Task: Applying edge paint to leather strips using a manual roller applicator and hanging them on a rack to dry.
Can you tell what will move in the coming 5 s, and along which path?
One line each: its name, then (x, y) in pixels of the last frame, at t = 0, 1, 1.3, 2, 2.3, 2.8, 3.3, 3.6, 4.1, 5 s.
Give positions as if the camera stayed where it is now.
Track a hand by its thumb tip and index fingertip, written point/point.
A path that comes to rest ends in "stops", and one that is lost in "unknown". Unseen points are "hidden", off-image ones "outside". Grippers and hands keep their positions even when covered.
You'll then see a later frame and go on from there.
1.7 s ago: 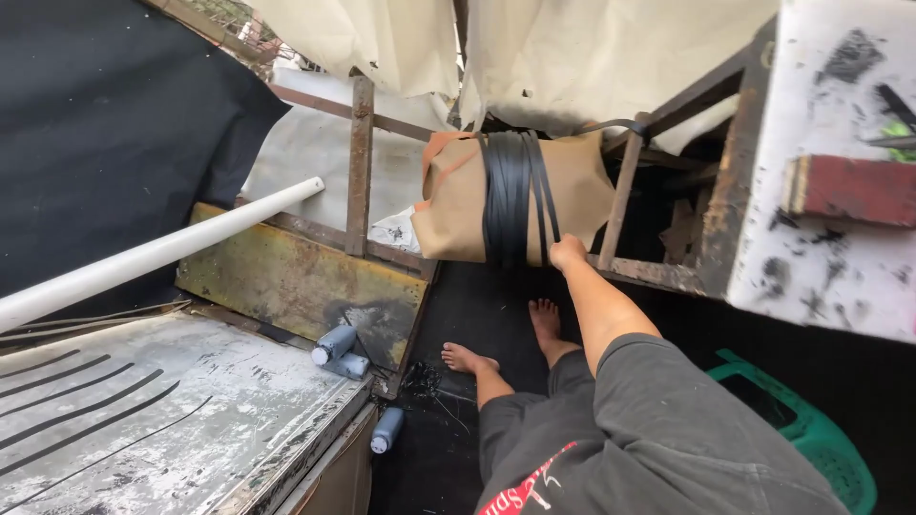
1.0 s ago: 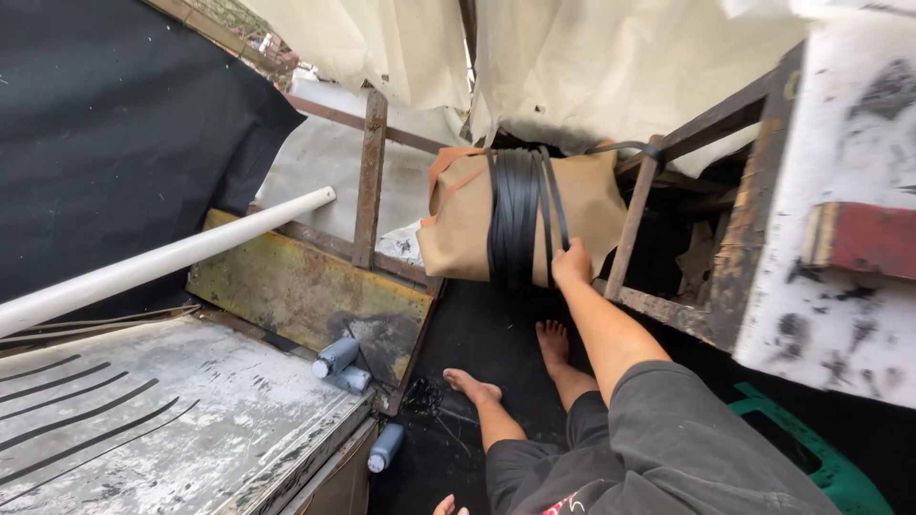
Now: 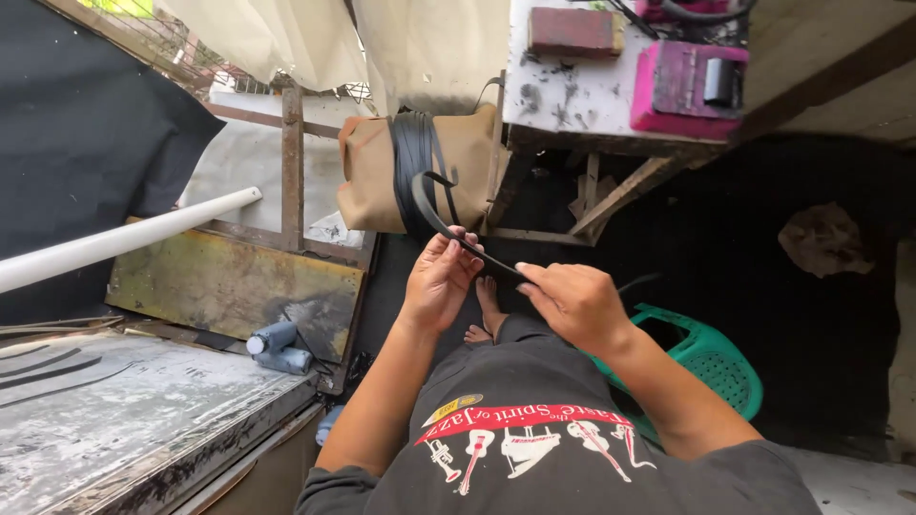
black leather strip: (465, 246) (633, 221) (657, 191) (561, 119) (509, 88) (624, 66) (665, 66) (659, 67) (691, 72) (611, 59)
left hand: (456, 243)/(464, 229) (436, 208)/(433, 186) (456, 198)/(451, 177) (400, 126)/(414, 96) (377, 95)/(416, 94) (584, 64)/(587, 35) (626, 64)/(631, 62) (616, 64)/(620, 66) (661, 66)/(659, 71) (730, 67)/(730, 70)
right hand: (524, 284)/(520, 269) (848, 272)/(851, 243) (879, 210)/(880, 191) (895, 96)/(886, 90) (837, 54)/(835, 53) (776, 47)/(770, 51) (749, 63)/(738, 65) (740, 60)/(729, 68) (784, 62)/(775, 72) (812, 62)/(805, 61)

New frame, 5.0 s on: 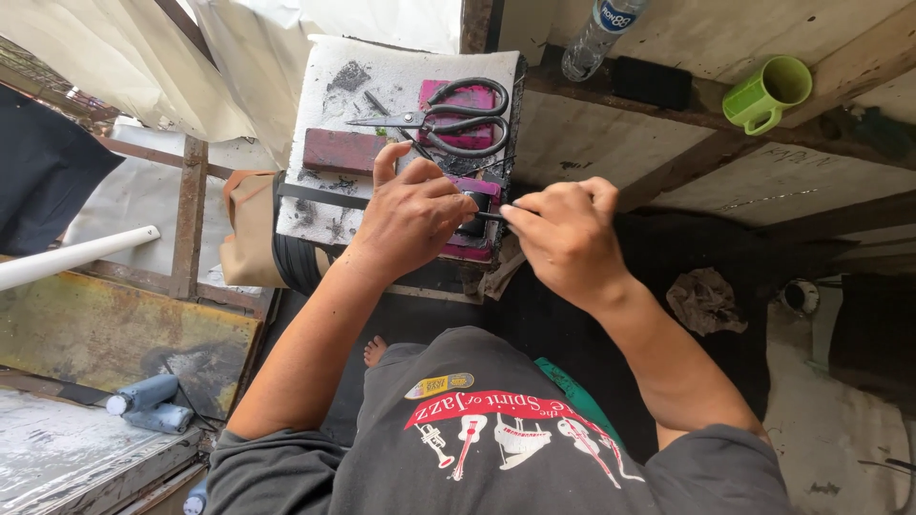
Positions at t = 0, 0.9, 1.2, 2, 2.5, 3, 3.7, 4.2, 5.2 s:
black leather strip: (343, 200) (408, 208) (443, 211) (491, 217) (425, 207) (445, 208) (506, 215) (501, 214) (413, 203)
left hand: (468, 207)/(467, 211) (374, 199)/(377, 200) (416, 201)/(417, 201) (464, 207)/(468, 210) (384, 203)/(385, 196) (397, 198)/(400, 201) (464, 207)/(469, 209) (474, 210)/(476, 210) (357, 192)/(358, 191)
right hand: (516, 218)/(510, 217) (499, 213)/(482, 214) (544, 220)/(526, 222) (526, 222)/(519, 216) (511, 205)/(494, 209) (528, 210)/(509, 216) (590, 218)/(579, 225) (536, 213)/(527, 214) (495, 204)/(477, 211)

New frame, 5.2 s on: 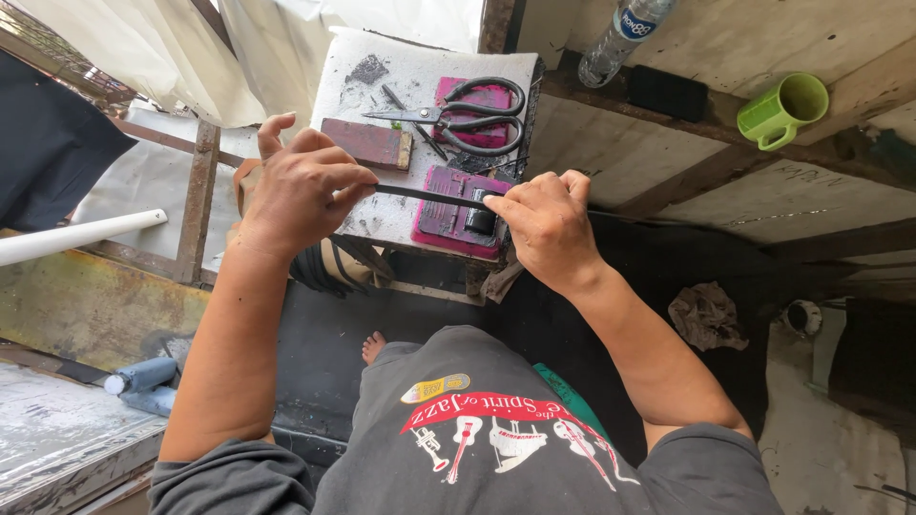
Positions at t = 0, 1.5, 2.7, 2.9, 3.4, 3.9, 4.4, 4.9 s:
black leather strip: (426, 196) (530, 229) (427, 198) (431, 200) (484, 209) (536, 221) (533, 223) (456, 203)
left hand: (371, 182)/(373, 181) (485, 210)/(489, 208) (363, 186)/(367, 180) (372, 187)/(373, 182) (427, 195)/(426, 196) (477, 209)/(479, 206) (489, 206)/(493, 203) (392, 191)/(392, 180)
right hand: (508, 202)/(490, 208) (600, 241)/(595, 241) (507, 209)/(491, 207) (510, 209)/(492, 210) (575, 218)/(556, 224) (615, 234)/(605, 236) (580, 227)/(561, 223) (530, 215)/(516, 211)

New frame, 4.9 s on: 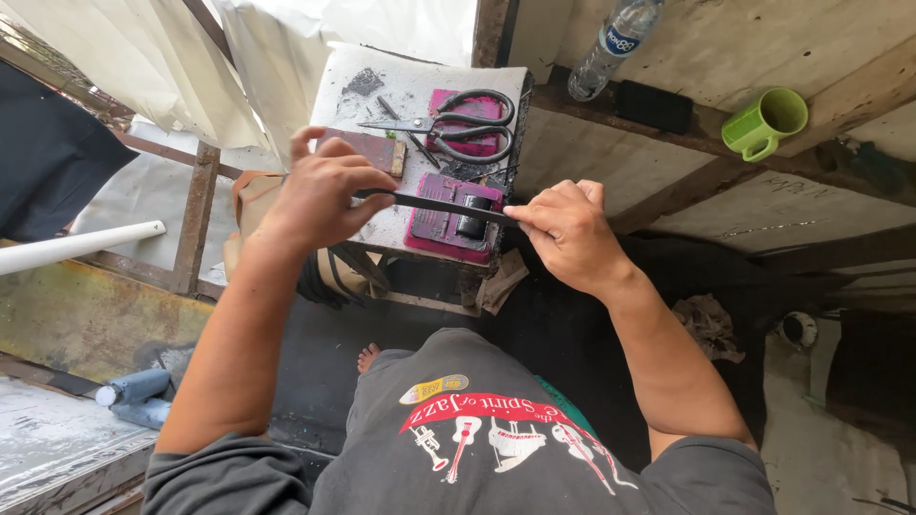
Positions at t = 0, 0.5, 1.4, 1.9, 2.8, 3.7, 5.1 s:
black leather strip: (451, 209) (440, 208) (538, 228) (538, 236) (431, 203) (519, 222) (421, 202)
left hand: (389, 198)/(390, 187) (375, 193)/(377, 193) (466, 213)/(473, 212) (487, 216)/(487, 213) (364, 187)/(367, 185) (450, 204)/(448, 206) (347, 186)/(350, 184)
right hand: (522, 221)/(509, 217) (521, 218)/(504, 220) (610, 240)/(601, 241) (591, 237)/(575, 234) (506, 213)/(489, 212) (596, 233)/(581, 236) (503, 212)/(481, 212)

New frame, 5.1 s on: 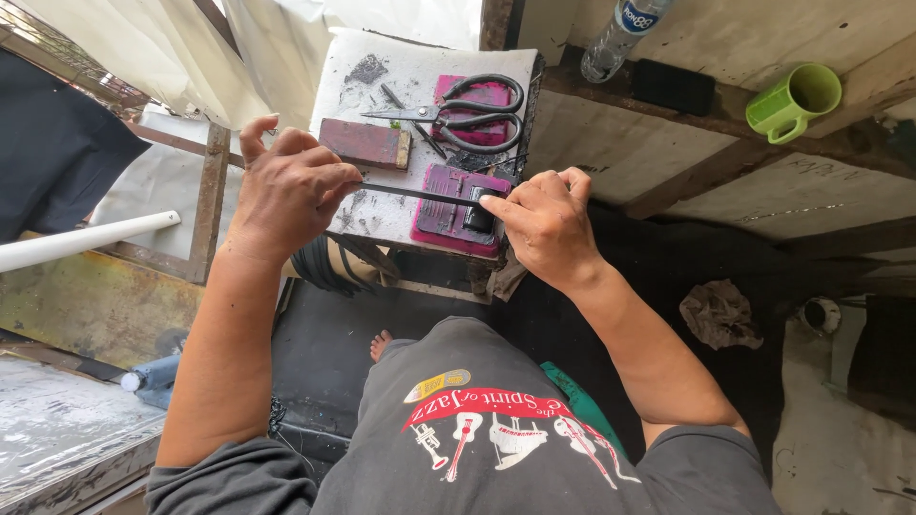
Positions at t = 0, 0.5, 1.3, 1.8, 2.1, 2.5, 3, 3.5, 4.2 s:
black leather strip: (426, 196) (493, 210) (561, 223) (535, 218) (492, 209) (444, 199) (471, 208) (536, 221) (560, 226)
left hand: (351, 180)/(354, 178) (422, 193)/(421, 195) (484, 203)/(489, 200) (510, 210)/(508, 206) (437, 199)/(439, 191) (378, 185)/(381, 182) (409, 194)/(407, 195) (457, 205)/(466, 208) (494, 205)/(494, 202)
right hand: (511, 205)/(488, 205) (579, 221)/(555, 222) (623, 230)/(616, 226) (562, 218)/(546, 211) (546, 215)/(533, 213) (517, 209)/(501, 206) (550, 212)/(527, 215) (614, 230)/(592, 234) (618, 227)/(603, 221)

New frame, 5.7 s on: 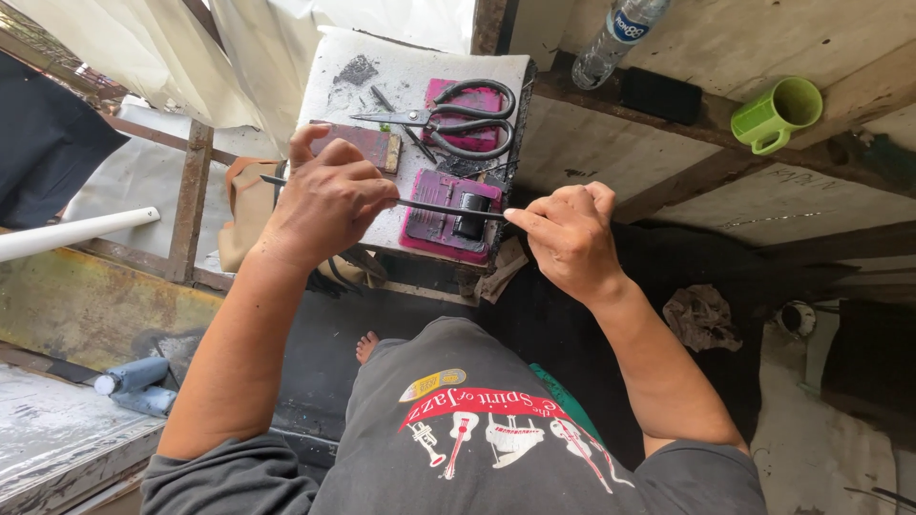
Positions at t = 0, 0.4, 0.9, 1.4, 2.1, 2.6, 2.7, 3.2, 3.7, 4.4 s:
black leather strip: (455, 210) (509, 219) (543, 225) (527, 216) (440, 205) (443, 209) (454, 210) (512, 220) (523, 220) (576, 231)
left hand: (392, 196)/(392, 198) (443, 203)/(441, 205) (473, 207)/(475, 204) (498, 206)/(497, 201) (361, 188)/(366, 184) (374, 191)/(375, 192) (383, 192)/(384, 193) (436, 202)/(441, 204) (439, 208)/(442, 210) (492, 218)/(493, 218)
right hand: (533, 215)/(510, 218) (585, 226)/(562, 229) (600, 229)/(590, 225) (551, 218)/(540, 210) (507, 215)/(496, 210) (520, 210)/(501, 212) (532, 211)/(512, 216) (590, 226)/(570, 230) (602, 228)/(589, 233) (646, 238)/(638, 242)

